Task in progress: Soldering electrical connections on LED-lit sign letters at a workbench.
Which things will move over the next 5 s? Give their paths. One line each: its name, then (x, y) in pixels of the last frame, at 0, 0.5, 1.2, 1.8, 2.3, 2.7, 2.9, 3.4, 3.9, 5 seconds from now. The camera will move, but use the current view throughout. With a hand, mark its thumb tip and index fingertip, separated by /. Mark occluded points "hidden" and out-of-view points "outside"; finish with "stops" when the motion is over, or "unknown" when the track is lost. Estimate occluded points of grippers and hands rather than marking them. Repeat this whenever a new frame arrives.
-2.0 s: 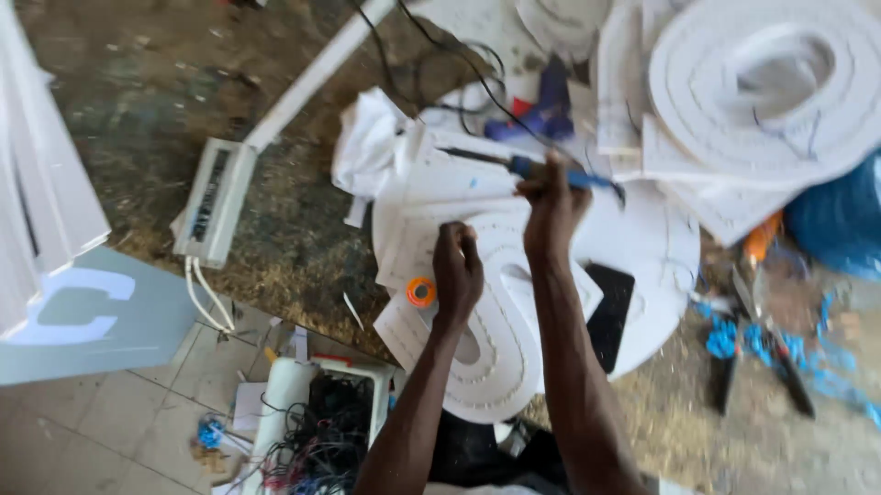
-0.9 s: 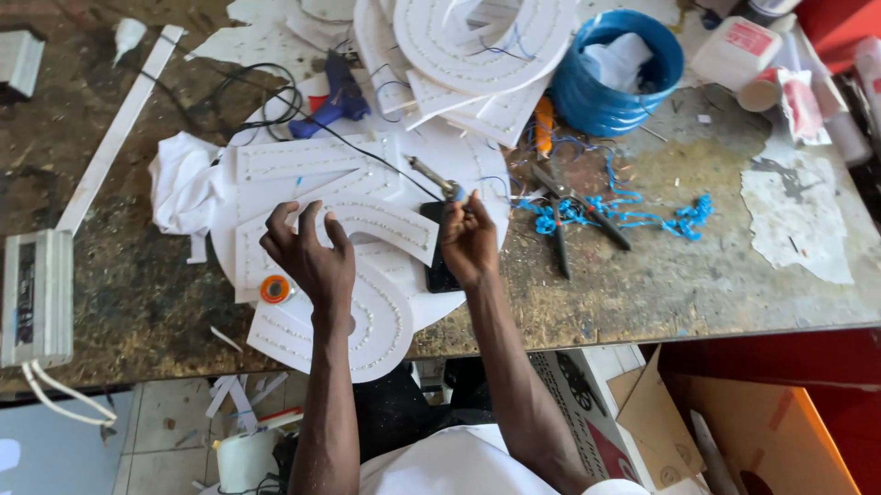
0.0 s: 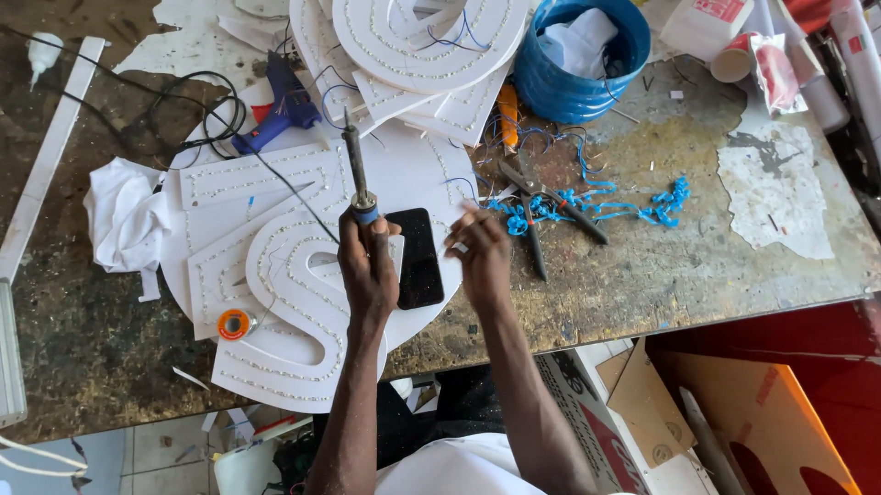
blue-handled soldering iron: (363, 203) (356, 217) (368, 238) (243, 274) (155, 279) (238, 273) (250, 269) (175, 248) (288, 213) (366, 168)
white LED letter S: (296, 305) (296, 305) (296, 305) (296, 305) (296, 305) (296, 305) (296, 305) (296, 305) (296, 305) (323, 305)
short blue wire: hidden hidden (431, 213) (214, 249) (75, 271) (140, 265) (173, 249) (155, 282) (133, 324) (133, 324)
short thin dark wire: hidden hidden (456, 222) (456, 222) (283, 280) (283, 263) (286, 257) (248, 273) (192, 296) (192, 296)
left hand: (374, 223)/(373, 207) (370, 228)/(364, 216) (392, 240)/(380, 242) (278, 256)/(274, 269) (217, 257)/(213, 271) (286, 250)/(278, 265) (294, 254)/(285, 265) (202, 237)/(233, 237) (313, 206)/(338, 204) (323, 259)/(285, 230)
right hand: (467, 218)/(460, 207) (436, 183)/(426, 180) (407, 260)/(399, 241) (493, 241)/(488, 227) (318, 269)/(303, 257) (304, 264)/(300, 253) (324, 249)/(322, 243) (309, 267)/(297, 264) (333, 256)/(338, 201) (424, 192)/(404, 177)

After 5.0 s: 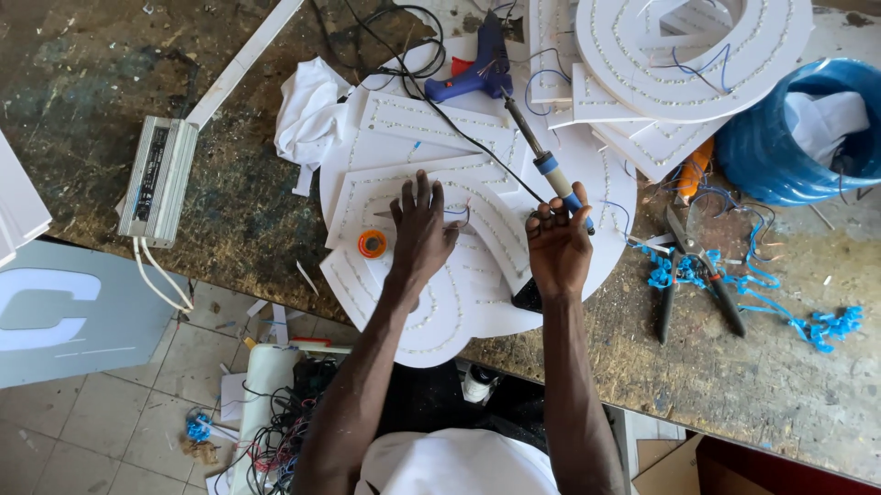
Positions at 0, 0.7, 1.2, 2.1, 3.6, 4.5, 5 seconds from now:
blue-handled soldering iron: (545, 162) (531, 173) (525, 181) (521, 190) (548, 175) (529, 150) (530, 150)
white LED letter S: (438, 268) (406, 227) (408, 225) (390, 208) (387, 201) stops
orange solder spool: (372, 243) (380, 198) (387, 198) (378, 169) stops
short blue wire: (457, 210) (457, 210) (457, 210) (457, 210) (457, 210) (426, 231) (439, 255)
short thin dark wire: (415, 228) (415, 228) (415, 228) (415, 228) (415, 228) (413, 204) (425, 193)
left hand: (456, 227)/(437, 186) (445, 242)/(473, 198) (429, 253)/(422, 224) (401, 224)/(393, 215) (383, 240)/(377, 241) (430, 265)/(443, 258) (443, 254)/(452, 238)
right hand: (592, 209)/(575, 185) (575, 219)/(560, 195) (569, 227)/(555, 203) (566, 233)/(551, 210) (595, 215)/(580, 192) (585, 179)/(564, 160) (594, 173)/(569, 156)

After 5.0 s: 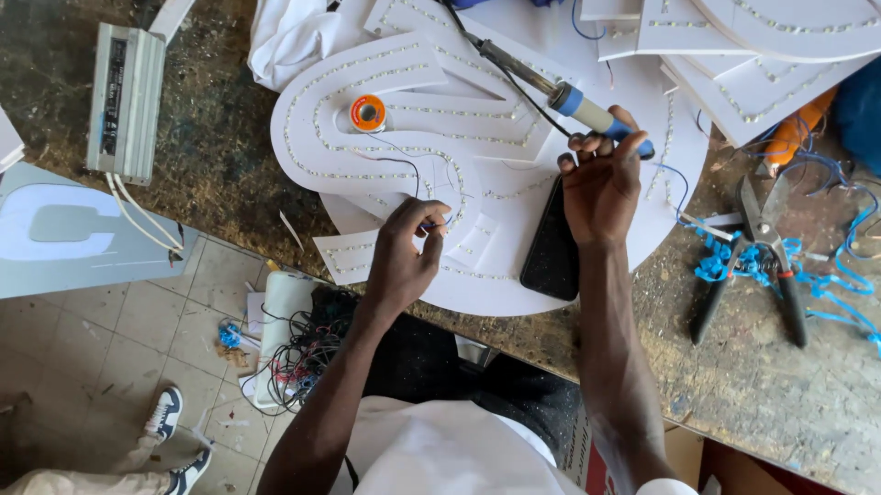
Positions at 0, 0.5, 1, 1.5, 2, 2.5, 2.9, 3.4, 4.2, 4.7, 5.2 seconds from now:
blue-handled soldering iron: (564, 99) (544, 117) (557, 134) (562, 136) (565, 138) (563, 140) (561, 140) (557, 141) (566, 137) (570, 146) (580, 121)
short thin dark wire: (409, 164) (409, 162) (405, 161) (441, 156) (444, 159) (446, 162) (443, 157) stops
left hand: (438, 230)/(448, 214) (444, 226)/(456, 219) (443, 224)/(455, 220) (451, 232)/(466, 230) (454, 230)/(464, 230) (450, 239)/(466, 231) (430, 238)/(441, 236) (444, 241)/(444, 228) (411, 209)/(423, 204) (452, 230)/(459, 225) (439, 224)/(443, 222)
right hand: (645, 139)/(616, 110) (617, 133)/(592, 116) (634, 144)/(600, 127) (640, 147)/(606, 128) (646, 148)/(610, 130) (642, 144)/(605, 127) (640, 144)/(603, 128) (636, 141)/(600, 128) (645, 141)/(609, 124) (655, 146)/(612, 130) (632, 143)/(614, 127)

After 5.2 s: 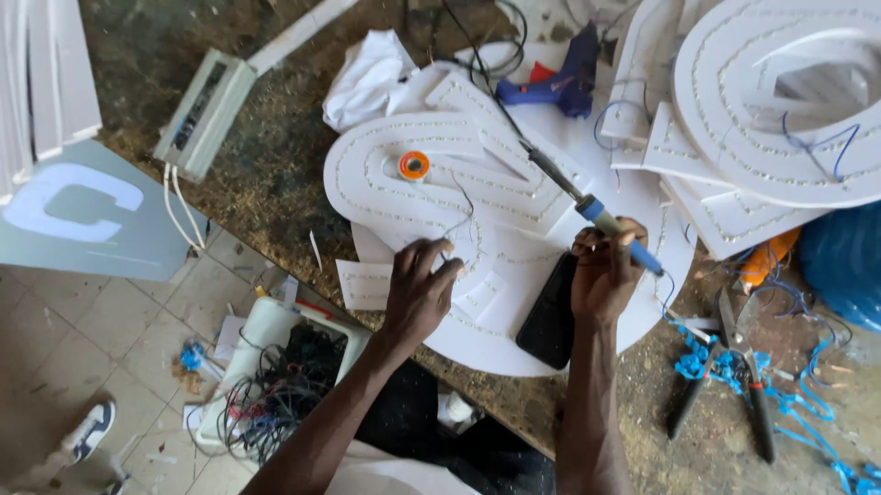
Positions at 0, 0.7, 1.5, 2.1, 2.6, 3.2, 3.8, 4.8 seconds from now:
blue-handled soldering iron: (591, 208) (573, 250) (549, 258) (552, 256) (547, 255) (559, 253) (563, 252) (589, 249)
right hand: (633, 233)/(618, 219) (640, 238)/(603, 240) (601, 234)/(575, 248) (606, 232)/(581, 247) (599, 231)/(574, 246) (615, 232)/(585, 243) (618, 231)/(589, 242) (646, 233)/(610, 240)

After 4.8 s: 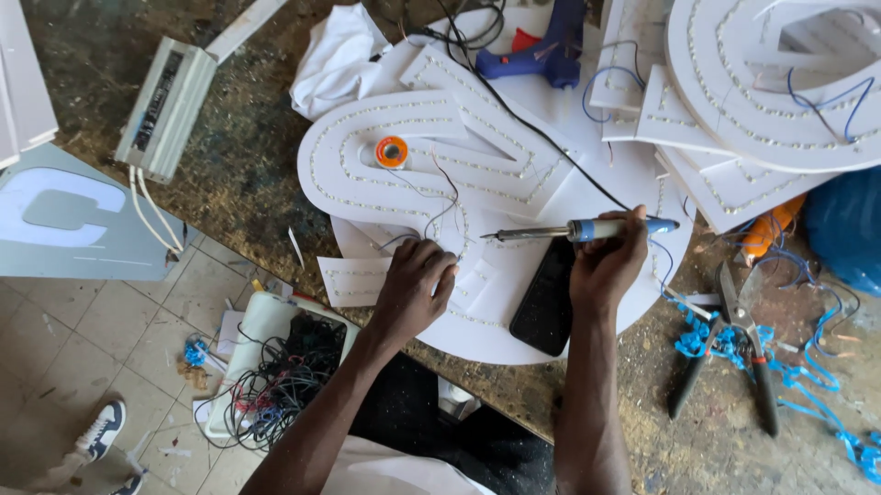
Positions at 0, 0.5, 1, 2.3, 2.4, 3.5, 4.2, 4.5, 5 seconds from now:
blue-handled soldering iron: (582, 230) (585, 228) (586, 228) (593, 226) (591, 226) (593, 226) (584, 225) (572, 225) (532, 236)
orange solder spool: (391, 151) (391, 151) (391, 151) (391, 151) (391, 151) (398, 138) (400, 123) stops
short blue wire: (396, 239) (395, 240) (394, 243) (427, 251) (427, 251) (442, 258) (386, 219) stops
short thin dark wire: (454, 197) (454, 197) (455, 193) (429, 223) (429, 223) (429, 223) (429, 223) (382, 206) (378, 211)
left hand: (455, 268)/(456, 264) (454, 268)/(457, 262) (447, 267)/(456, 263) (393, 215)/(404, 200) (410, 242)/(418, 229) (446, 292)/(452, 283) (359, 236)/(379, 226) (417, 270)/(432, 261) (422, 267)/(435, 264)
right hand: (642, 210)/(604, 219) (643, 208)/(605, 214) (643, 208)/(605, 214) (650, 210)/(613, 215) (654, 209)/(616, 213) (652, 209)/(614, 212) (646, 206)/(607, 211) (632, 204)/(592, 210) (585, 210)/(557, 220)

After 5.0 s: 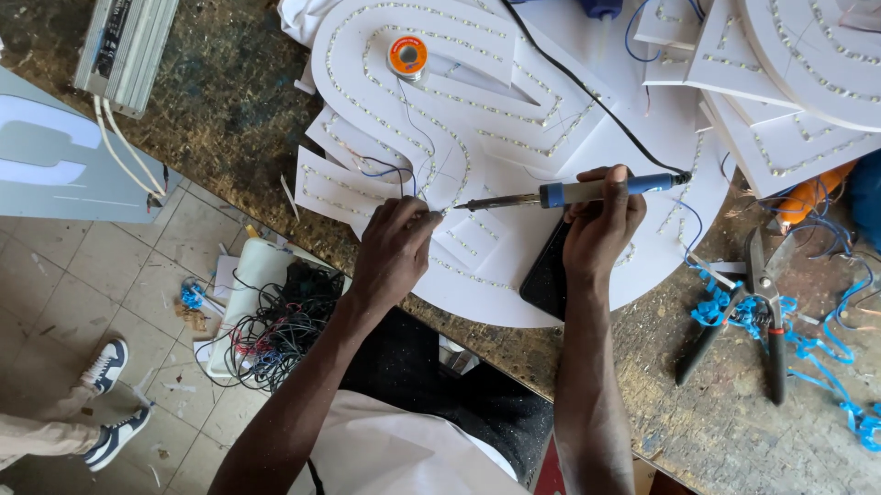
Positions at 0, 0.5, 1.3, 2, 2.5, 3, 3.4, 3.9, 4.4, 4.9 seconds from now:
blue-handled soldering iron: (552, 195) (540, 199) (538, 199) (545, 196) (554, 194) (558, 194) (575, 194) (579, 194) (582, 194) (588, 191)
left hand: (429, 225)/(442, 223) (429, 226)/(443, 222) (430, 225)/(442, 221) (432, 223)/(443, 219) (430, 223)/(440, 219) (432, 219)/(439, 219) (431, 219)/(440, 220) (430, 220)/(441, 219) (431, 220)/(440, 221) (434, 214)/(437, 203)
right hand: (616, 169)/(581, 178) (600, 174)/(569, 183) (596, 173)/(567, 184) (609, 170)/(577, 180) (620, 169)/(583, 181) (625, 168)/(586, 180) (646, 168)/(600, 179) (650, 169)/(604, 178) (655, 170)/(608, 177) (659, 167)/(616, 174)

